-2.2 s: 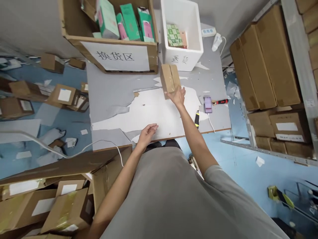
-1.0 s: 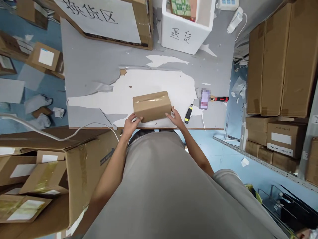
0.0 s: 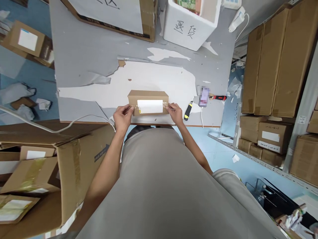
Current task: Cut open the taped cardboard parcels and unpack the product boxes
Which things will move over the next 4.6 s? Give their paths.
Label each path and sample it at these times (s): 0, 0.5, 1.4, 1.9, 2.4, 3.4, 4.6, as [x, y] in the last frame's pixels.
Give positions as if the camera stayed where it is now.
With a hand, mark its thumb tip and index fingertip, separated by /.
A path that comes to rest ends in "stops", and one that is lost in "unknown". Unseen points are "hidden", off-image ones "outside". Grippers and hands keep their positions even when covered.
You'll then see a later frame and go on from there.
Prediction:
small taped cardboard parcel: [148, 104] [150, 106] [146, 105] [134, 106] [151, 111] [155, 108] [153, 106]
yellow and black utility knife: [188, 111] [188, 111] [188, 111] [188, 111] [188, 111] [187, 108] [148, 110]
left hand: [133, 108]/[131, 105] [136, 109]/[134, 106] [130, 108]/[129, 107] [118, 116]/[117, 114] [141, 123]/[137, 124] [142, 111]/[141, 106] [146, 113]/[146, 105]
right hand: [165, 105]/[165, 104] [167, 105]/[167, 105] [162, 104]/[162, 107] [131, 107]/[134, 108] [168, 114]/[169, 116] [186, 110]/[189, 105] [149, 111]/[148, 107]

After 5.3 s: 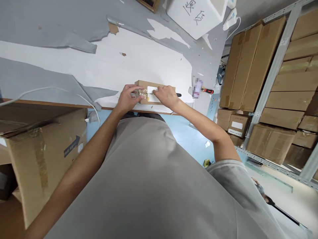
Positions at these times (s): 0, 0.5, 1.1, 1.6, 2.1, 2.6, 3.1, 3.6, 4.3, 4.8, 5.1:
small taped cardboard parcel: [153, 92] [156, 93] [148, 92] [145, 93] [147, 92] [149, 93] [148, 93] [149, 92] [149, 95] [147, 93] [147, 93]
yellow and black utility knife: [166, 94] [188, 97] [176, 97] [176, 94] [164, 92] [145, 102] [140, 99] [138, 97] [135, 105] [137, 105] [140, 106]
right hand: [154, 92]/[154, 95] [183, 97]/[177, 96] [172, 90]/[165, 93] [170, 90]/[163, 89] [162, 92]/[161, 84] [143, 103]/[140, 93] [140, 101]/[137, 93] [140, 101]/[138, 93] [143, 113]/[139, 104] [141, 112]/[137, 105] [142, 110]/[134, 99]

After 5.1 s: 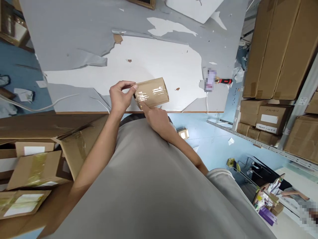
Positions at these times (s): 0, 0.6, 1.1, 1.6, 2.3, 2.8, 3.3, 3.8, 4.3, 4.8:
small taped cardboard parcel: [152, 93] [149, 93] [150, 92] [148, 91] [148, 92] [139, 95] [154, 93] [159, 93] stops
yellow and black utility knife: [142, 108] [169, 99] [170, 100] [168, 98] [169, 107] [166, 95] [176, 97] [162, 96] [153, 95] [155, 96]
left hand: [137, 85]/[134, 84] [142, 101]/[131, 85] [147, 92]/[139, 80] [164, 97]/[165, 90] [164, 98]/[164, 89] [144, 102]/[141, 98] [140, 97]/[136, 90] [147, 96]/[141, 91] [147, 97]/[143, 92] [147, 96]/[144, 92]
right hand: [147, 111]/[140, 101] [168, 98]/[165, 91] [168, 100]/[166, 93] [168, 100]/[165, 91] [170, 109]/[167, 106] [163, 90]/[160, 93] [175, 94]/[172, 97] [165, 98]/[161, 93] [158, 97]/[153, 96] [155, 99]/[152, 96]

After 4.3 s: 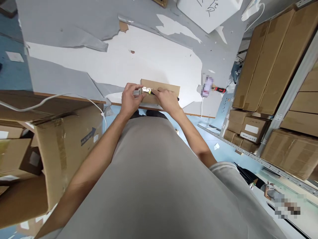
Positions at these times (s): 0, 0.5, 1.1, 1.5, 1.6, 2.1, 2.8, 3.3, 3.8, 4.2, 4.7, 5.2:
small taped cardboard parcel: [160, 92] [159, 91] [158, 92] [159, 92] [159, 91] [159, 91] [158, 92] [149, 89] [149, 86] [149, 87] [152, 89] [152, 91]
yellow and black utility knife: [153, 92] [155, 93] [173, 95] [158, 93] [158, 93] [157, 92] [187, 100] [173, 96] [164, 89] [157, 92] [140, 95] [136, 104]
left hand: [146, 93]/[143, 88] [146, 92]/[143, 87] [143, 93]/[141, 86] [143, 93]/[140, 87] [143, 93]/[140, 86] [143, 91]/[142, 87] [139, 90]/[141, 85] [128, 86]/[125, 82] unknown
right hand: [158, 95]/[153, 93] [155, 96]/[152, 93] [176, 96]/[169, 94] [160, 94]/[154, 93] [160, 94]/[153, 93] [153, 90]/[150, 92] [184, 101]/[180, 99] [173, 93]/[168, 94] [164, 90]/[159, 84] [152, 92]/[151, 92] [139, 97]/[141, 99] [136, 112]/[134, 114]

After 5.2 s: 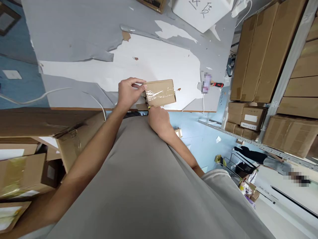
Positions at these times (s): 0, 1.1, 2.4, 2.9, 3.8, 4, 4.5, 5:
yellow and black utility knife: [149, 106] [174, 95] [177, 97] [177, 99] [177, 97] [177, 97] [175, 95] [177, 103]
left hand: [146, 86]/[145, 82] [164, 95]/[156, 84] [163, 97]/[155, 86] stops
right hand: [150, 114]/[147, 116] [174, 98]/[171, 91] [178, 100]/[174, 93] [178, 104]/[176, 99] [178, 101]/[176, 95] [178, 101]/[176, 95] [177, 99]/[175, 93] [175, 96]/[171, 97]

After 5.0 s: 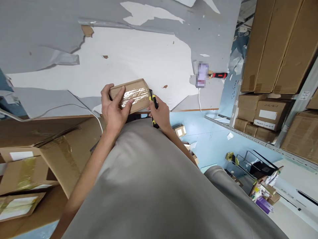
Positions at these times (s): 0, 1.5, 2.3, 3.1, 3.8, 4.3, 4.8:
small taped cardboard parcel: [131, 96] [130, 99] [133, 98] [134, 99] [150, 86] [133, 90] [135, 85]
yellow and black utility knife: [154, 106] [175, 86] stops
left hand: [132, 101]/[124, 87] [134, 104]/[125, 90] [136, 104]/[127, 90] [137, 104]/[129, 89] [121, 81]/[133, 86] [124, 89]/[116, 81] unknown
right hand: [149, 99]/[148, 99] [151, 96]/[149, 85] [146, 89]/[140, 78] [145, 87]/[144, 81] [173, 83]/[171, 83] [156, 85]/[154, 84] [154, 76]/[152, 77]

